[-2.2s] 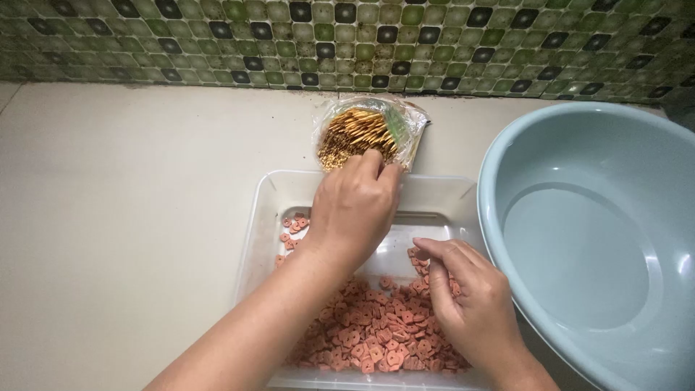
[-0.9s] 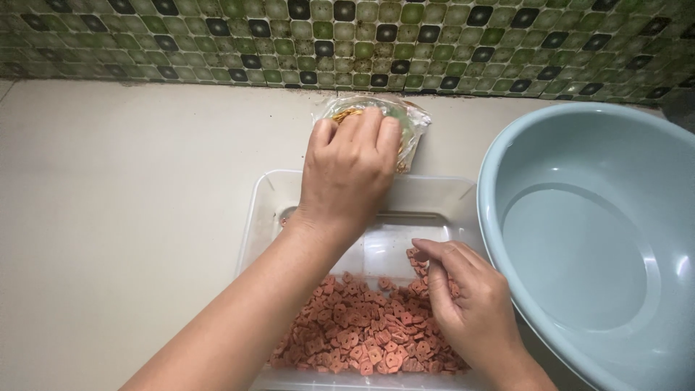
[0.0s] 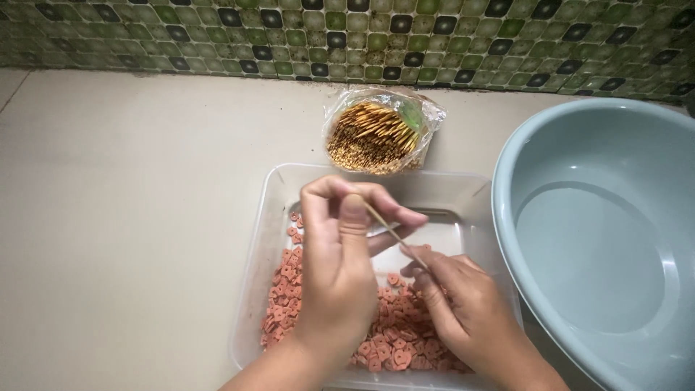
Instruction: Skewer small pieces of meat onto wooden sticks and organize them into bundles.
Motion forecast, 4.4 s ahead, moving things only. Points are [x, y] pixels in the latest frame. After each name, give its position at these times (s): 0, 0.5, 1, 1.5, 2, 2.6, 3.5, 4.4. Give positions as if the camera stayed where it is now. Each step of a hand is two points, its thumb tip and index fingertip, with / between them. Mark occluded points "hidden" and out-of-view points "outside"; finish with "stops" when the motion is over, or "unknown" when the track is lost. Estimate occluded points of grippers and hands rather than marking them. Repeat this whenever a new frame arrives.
wooden skewer: [393, 234] [392, 232] [392, 231] [392, 232] [392, 233] [391, 235] [391, 232] [375, 239]
left hand: [353, 199]/[363, 200] [391, 270]/[385, 245] [352, 348]/[362, 346] [375, 312]/[370, 330] [356, 318]/[389, 300] [360, 312]/[395, 296] [361, 272]/[374, 252] [338, 208]/[341, 193]
right hand: [420, 279]/[403, 248] [425, 267]/[413, 245] [424, 267]/[412, 245] [425, 267]/[412, 245] [425, 268]/[412, 246] [424, 270]/[410, 248] [423, 272]/[409, 243] [412, 286]/[388, 247]

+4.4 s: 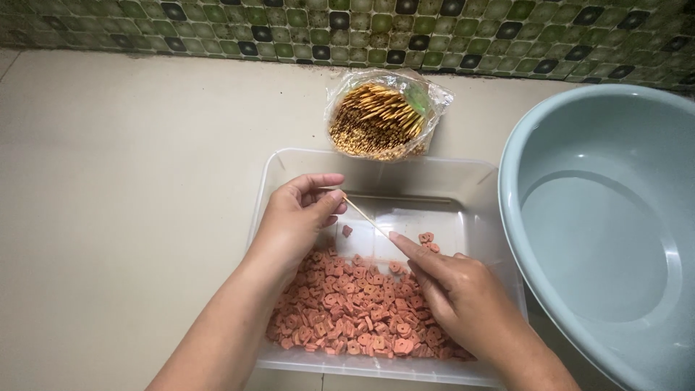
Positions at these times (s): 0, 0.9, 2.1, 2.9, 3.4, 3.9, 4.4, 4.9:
wooden skewer: [378, 227] [384, 226] [397, 239] [384, 201] [387, 201] hidden hidden hidden
small pink meat slice: [341, 194] [354, 200] hidden hidden hidden hidden hidden hidden
left hand: [340, 195]/[344, 180] [358, 197]/[357, 189] [357, 250]/[381, 241] [341, 202]/[338, 203] [357, 198]/[355, 198] [384, 140]/[385, 125] [387, 116]/[386, 125] [393, 115]/[386, 122]
right hand: [415, 274]/[391, 235] [421, 271]/[396, 232] [417, 264]/[408, 238] [418, 262]/[412, 227] [418, 262]/[412, 232] stops

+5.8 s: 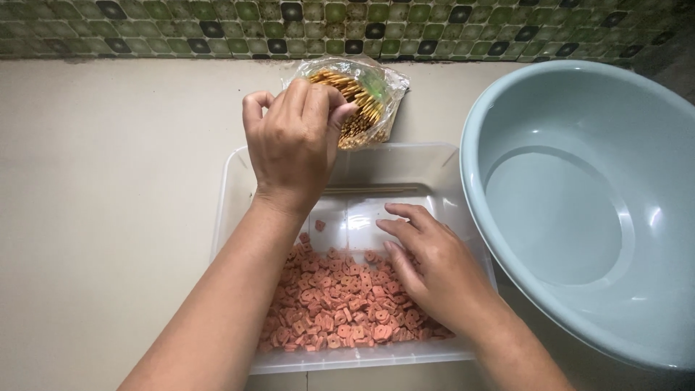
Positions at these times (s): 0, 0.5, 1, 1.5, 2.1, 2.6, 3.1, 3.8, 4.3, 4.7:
wooden skewer: hidden hidden [306, 87] [352, 207] [339, 237] [351, 217] [360, 206] [355, 213] stops
left hand: [356, 101]/[335, 103] [344, 98]/[332, 120] [242, 76]/[249, 78] [236, 183]/[245, 162] [267, 197]/[272, 187] [321, 218]/[294, 182] [367, 303]/[333, 288] [338, 340]/[334, 312] [347, 306]/[335, 314] [340, 316]/[319, 327]
right hand: [390, 245]/[378, 224] [391, 244]/[377, 224] [388, 245]/[376, 221] [393, 246]/[405, 190] [377, 267]/[378, 222] [407, 246]/[387, 224] [421, 255]/[390, 217] [401, 249]/[381, 222] stops

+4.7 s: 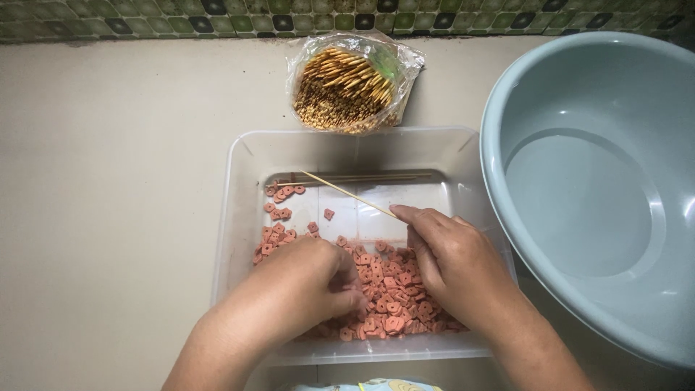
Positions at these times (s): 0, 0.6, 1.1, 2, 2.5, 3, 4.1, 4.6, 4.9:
wooden skewer: [364, 201] [368, 184] [357, 200] [357, 206] [354, 208] [373, 234] [375, 172] [374, 191] [374, 191]
left hand: [352, 304]/[331, 316] [349, 220]/[350, 232] [289, 170]/[292, 172] [294, 168]/[297, 171] [295, 172]/[299, 175] [361, 241]/[354, 237] [317, 186]/[319, 186] [369, 161]/[342, 172] [366, 108]/[353, 90]
right hand: [414, 238]/[392, 211] [416, 236]/[395, 198] [409, 245]/[385, 211] [409, 247]/[382, 213] [407, 245]/[380, 214] [400, 250]/[382, 229] [409, 236]/[394, 209] [408, 238]/[392, 218] [410, 241]/[393, 221]

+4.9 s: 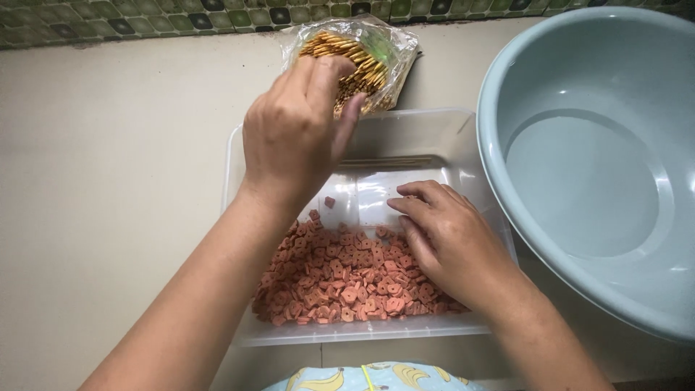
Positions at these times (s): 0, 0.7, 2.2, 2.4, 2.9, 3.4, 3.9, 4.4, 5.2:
left hand: [359, 90]/[345, 72] [330, 67]/[317, 69] [367, 217]/[373, 221] [400, 315]/[387, 280] [342, 310]/[369, 296] [353, 262]/[363, 288] [333, 198]/[327, 184] [299, 170]/[286, 154] [294, 171]/[296, 164]

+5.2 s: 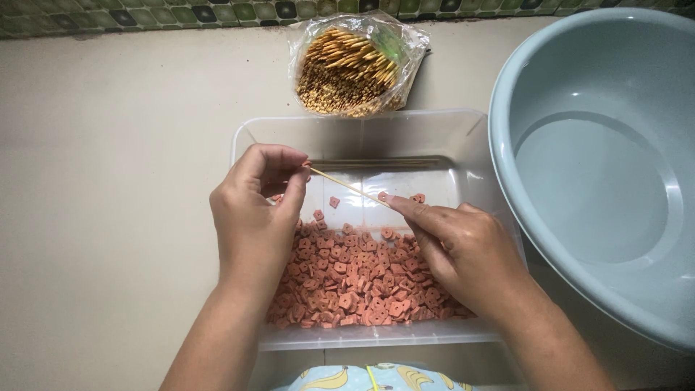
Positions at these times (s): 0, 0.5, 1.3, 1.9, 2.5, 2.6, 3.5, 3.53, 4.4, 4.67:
wooden skewer: [364, 194] [366, 199] [367, 200] [370, 216] [366, 183] [366, 184] [367, 164] [367, 165] hidden hidden
left hand: [301, 170]/[303, 163] [308, 172]/[308, 163] [317, 178]/[315, 166] [376, 227]/[358, 233] [350, 215]/[346, 194] [338, 221]/[341, 207] [314, 176]/[317, 178] [314, 172]/[316, 175] [321, 55]/[315, 62] [311, 56]/[318, 65]
right hand: [413, 230]/[388, 198] [412, 232]/[386, 205] [418, 233]/[387, 203] [405, 237]/[391, 218] [418, 220]/[402, 179] [419, 218]/[410, 172] [422, 216]/[411, 185] [422, 216]/[411, 185] [418, 222]/[407, 195] [417, 221]/[405, 195]

